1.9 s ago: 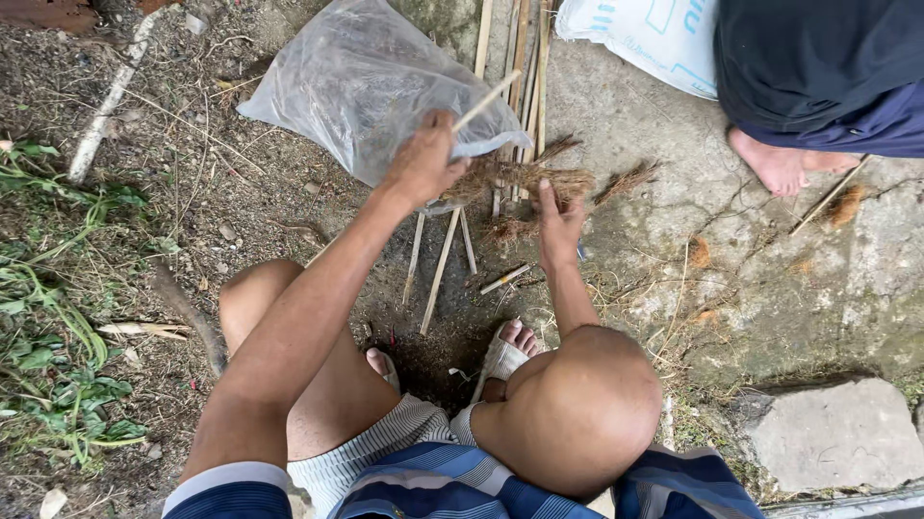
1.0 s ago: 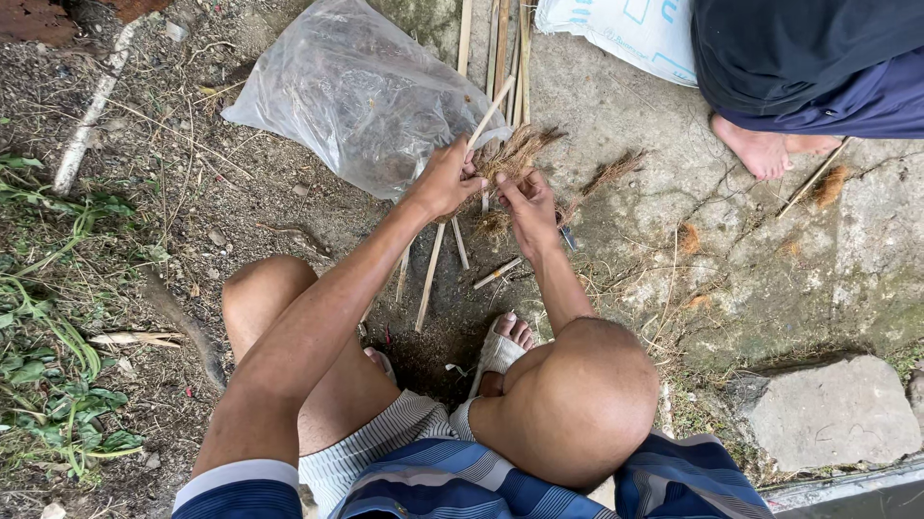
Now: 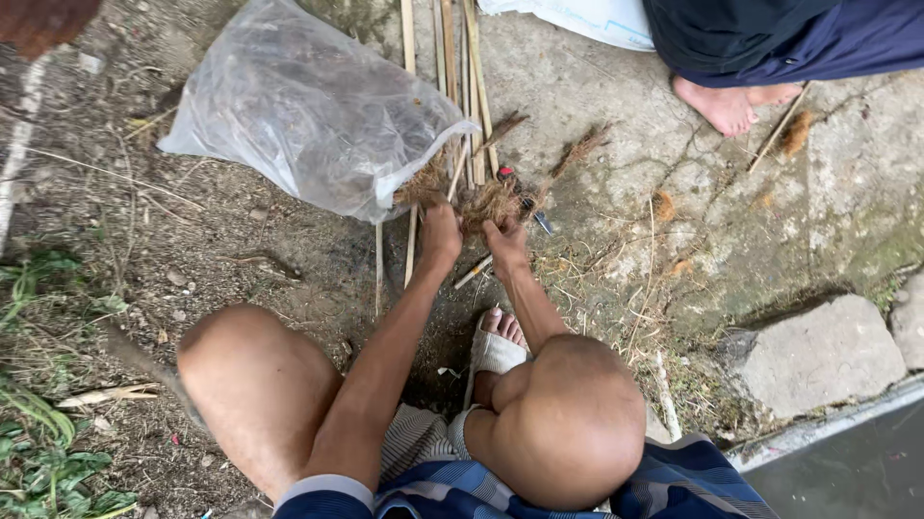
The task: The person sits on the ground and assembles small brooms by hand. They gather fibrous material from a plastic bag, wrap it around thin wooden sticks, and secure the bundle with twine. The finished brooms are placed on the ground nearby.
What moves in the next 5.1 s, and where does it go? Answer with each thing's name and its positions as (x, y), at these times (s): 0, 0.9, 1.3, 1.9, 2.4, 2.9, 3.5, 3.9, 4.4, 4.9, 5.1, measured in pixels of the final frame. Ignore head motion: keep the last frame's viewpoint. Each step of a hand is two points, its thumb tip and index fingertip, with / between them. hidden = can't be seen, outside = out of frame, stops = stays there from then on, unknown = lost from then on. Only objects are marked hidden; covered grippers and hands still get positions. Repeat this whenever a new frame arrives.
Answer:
long thin bamboo stick: (456, 176) (323, 349) stops
bundle of brown coconut fiber: (484, 205) (488, 198) (498, 200) (492, 207) (511, 170) (444, 141) (412, 137) (405, 132) (395, 129) (409, 123) (411, 130)
left hand: (457, 199)/(445, 186) (494, 178)/(482, 176) (484, 183)/(476, 188) (450, 183)/(442, 179) (513, 161)/(510, 162) (453, 136)/(449, 130) (431, 132)/(430, 130) (420, 120)/(419, 118) (408, 117)/(400, 130) (421, 115)/(424, 115) (415, 109)/(422, 116)
right hand: (480, 210)/(490, 202) (483, 198)/(489, 187) (489, 192)/(500, 180) (567, 191)/(571, 185) (511, 183)/(513, 171) (466, 160)/(475, 140) (450, 158)/(454, 152) (444, 159)/(447, 144) (449, 145)/(435, 137) (439, 140)/(436, 129) (434, 152)/(438, 129)

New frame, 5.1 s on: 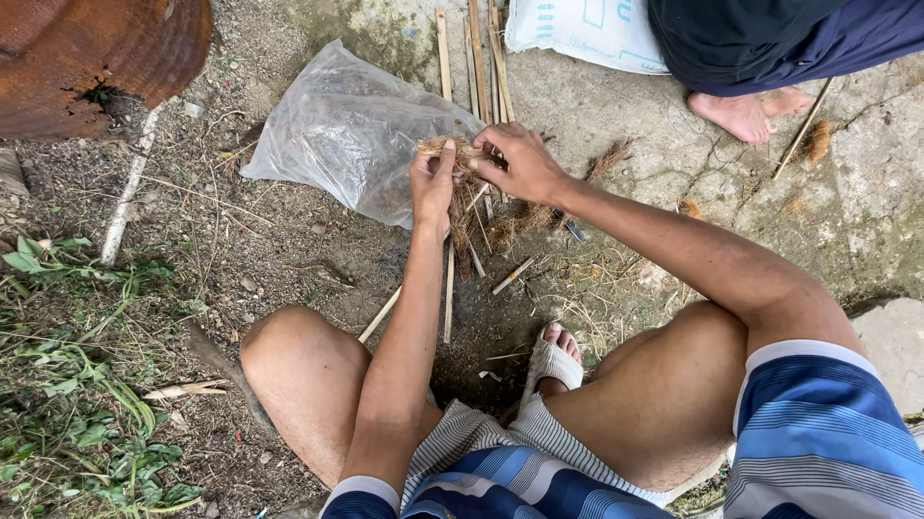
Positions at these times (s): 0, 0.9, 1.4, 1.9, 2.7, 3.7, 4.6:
long thin bamboo stick: (384, 311) (384, 311) (469, 206) (474, 166) (464, 145) hidden hidden
bundle of brown coconut fiber: (450, 150) (478, 165) (464, 193) (480, 85) (479, 77) (465, 105) (450, 106)
left hand: (454, 132)/(460, 139) (439, 243)/(434, 211) (451, 235)/(445, 233) (465, 198)/(471, 202) (480, 180)/(486, 185) (455, 98)/(451, 60) (433, 111)/(452, 96)
right hand: (472, 168)/(474, 148) (489, 189)/(491, 187) (476, 208)/(478, 209) (507, 104)/(504, 96) (507, 92)/(502, 78) (459, 121)/(452, 87) (460, 126)/(463, 126)

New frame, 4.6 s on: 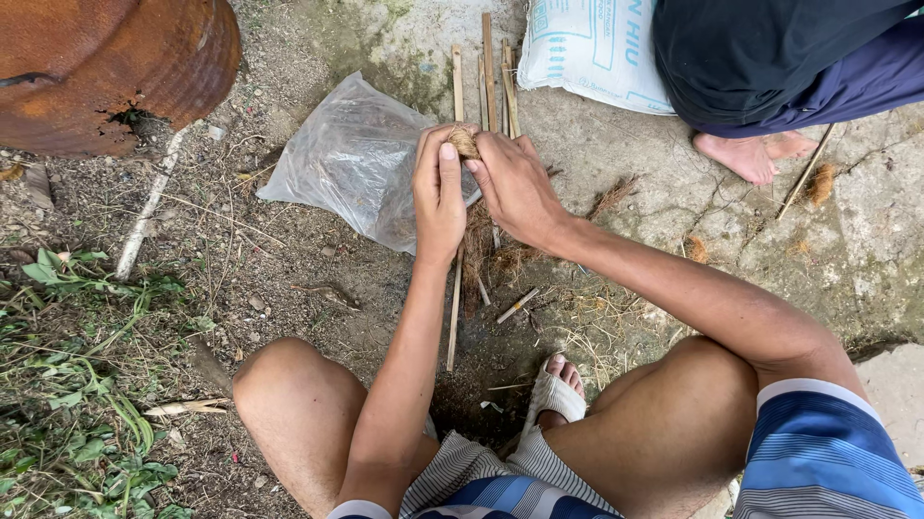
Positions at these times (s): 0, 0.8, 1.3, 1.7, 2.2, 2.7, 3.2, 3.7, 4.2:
bundle of brown coconut fiber: (463, 141) (479, 137) (466, 143) (476, 143) (483, 145) (471, 143) (469, 142) (454, 142) (419, 156)
left hand: (447, 146)/(466, 132) (460, 144)/(472, 149) (445, 150)/(456, 127) (464, 153)/(469, 123) (491, 155)/(480, 126) (471, 153)/(469, 129) (460, 154)/(461, 122) (455, 153)/(462, 136) (436, 158)/(438, 142)
right hand: (471, 160)/(474, 160) (481, 155)/(482, 129) (470, 150)/(473, 138) (479, 150)/(484, 140) (502, 147)/(507, 134) (482, 156)/(491, 149) (476, 155)/(488, 150) (465, 168)/(464, 155) (474, 154)/(458, 147)

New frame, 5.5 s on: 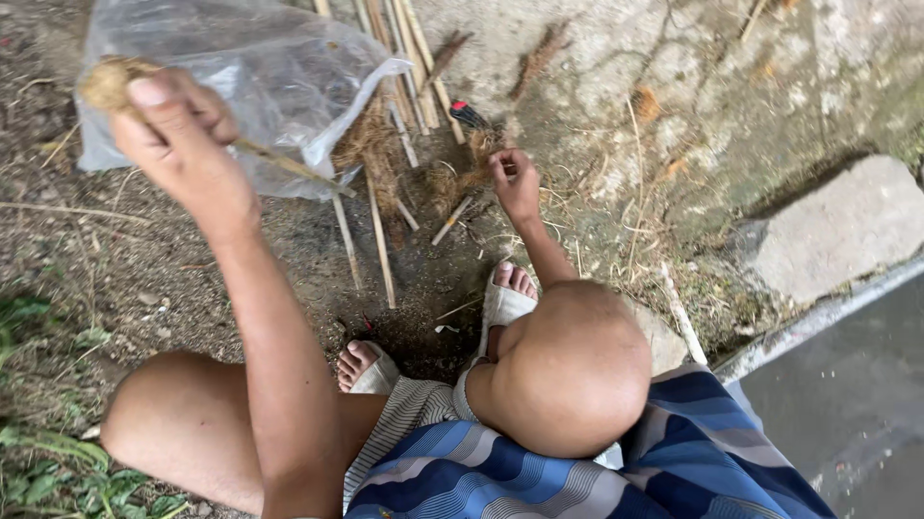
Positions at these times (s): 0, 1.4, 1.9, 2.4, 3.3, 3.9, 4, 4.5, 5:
bundle of brown coconut fiber: (115, 84) (357, 56) (387, 10) outside (326, 21) (307, 16) (311, 10) outside (323, 11)
orange fiber tuft: hidden (521, 14) (389, 48) (388, 57) outside (343, 3) (351, 8) (342, 0) (327, 10)
left hand: (147, 92)/(189, 113) (359, 86)/(384, 62) (345, 51)/outside (347, 17)/outside (276, 43)/outside (277, 29)/outside (280, 42)/outside (333, 24)/outside (334, 22)/outside
right hand: (487, 148)/(487, 146) (537, 25)/(543, 2) (428, 50)/(403, 25) (384, 80)/(376, 43) (404, 4)/outside (372, 24)/(375, 13) (382, 31)/(391, 24) (359, 42)/(367, 45) (339, 32)/(333, 5)

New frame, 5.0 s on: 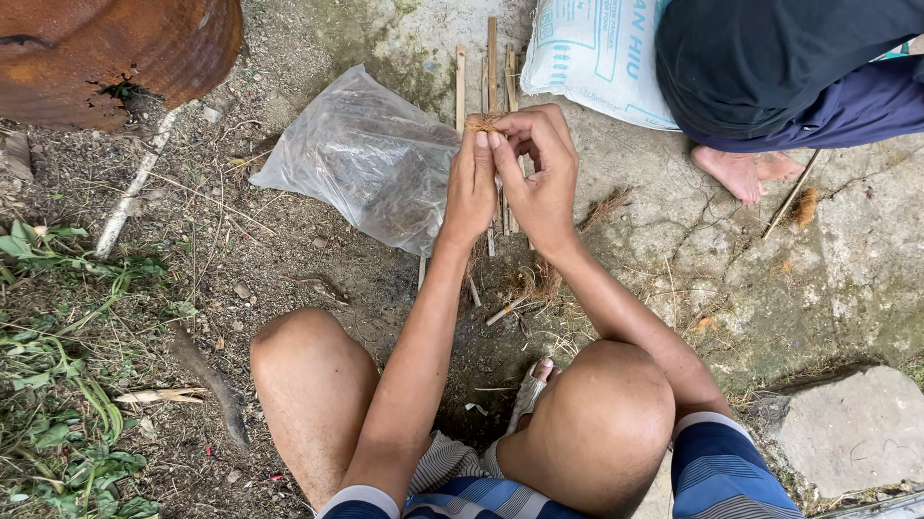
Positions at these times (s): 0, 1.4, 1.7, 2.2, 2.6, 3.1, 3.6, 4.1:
long thin bamboo stick: hidden hidden hidden hidden (411, 213) (376, 196) (378, 191) (365, 190)
bundle of brown coconut fiber: (482, 125) (461, 130) (451, 127) (425, 123) (340, 125) (292, 107) (291, 90) (272, 88)
left hand: (483, 134)/(494, 119) (463, 140)/(466, 106) (456, 136)/(448, 105) (438, 144)/(435, 117) (368, 130)/(365, 124) (312, 120)/(305, 101) (312, 114)/(327, 123) (285, 109)/(302, 110)
right hand: (494, 138)/(499, 121) (449, 130)/(461, 123) (445, 126)/(456, 124) (413, 126)/(440, 140) unknown

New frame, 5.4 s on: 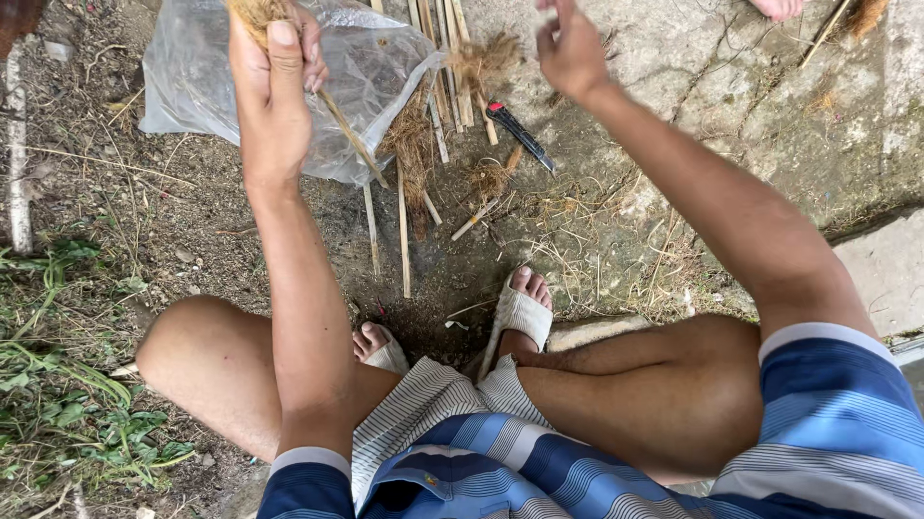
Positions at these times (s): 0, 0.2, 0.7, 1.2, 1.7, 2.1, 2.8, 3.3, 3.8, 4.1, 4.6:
long thin bamboo stick: (336, 117) (337, 120) (329, 119) (333, 127) (340, 126) (349, 127) (381, 175) (376, 171) (371, 167) (315, 192) (219, 234)
bundle of brown coconut fiber: (260, 14) (249, 9) (235, 10) (231, 3) (251, 4) (273, 3) (364, 40) (353, 30) (301, 29) (260, 24) (350, 68)
tangled brown fiber clump: (485, 61) (498, 87) stops
small golden fiber tuft: hidden hidden hidden (346, 37) (268, 8) (296, 5) hidden hidden hidden hidden hidden
short bamboo piece: (474, 219) (474, 219) (474, 219) (474, 219) (474, 219) (474, 219) (474, 219) (474, 219) (474, 219) (471, 228) (451, 212)
left hand: (283, 22)/(300, 40) (276, 28)/(295, 34) (263, 37)/(286, 42) (258, 28)/(284, 12) (272, 27)/outside (296, 24)/outside (399, 49)/(406, 48) (383, 35)/(396, 37) (339, 37)/(350, 54) (308, 13)/(318, 54) (367, 94)/(361, 99)
right hand: (542, 37)/(527, 18) (537, 144)/(513, 139) (515, 167)/(500, 161) (400, 61)/(357, 42) (365, 75)/(284, 37) (385, 67)/(304, 48) (377, 74)/(350, 24) (373, 45)/outside (497, 208)/(485, 205) (480, 225)/(474, 214) (489, 222)/(474, 194)

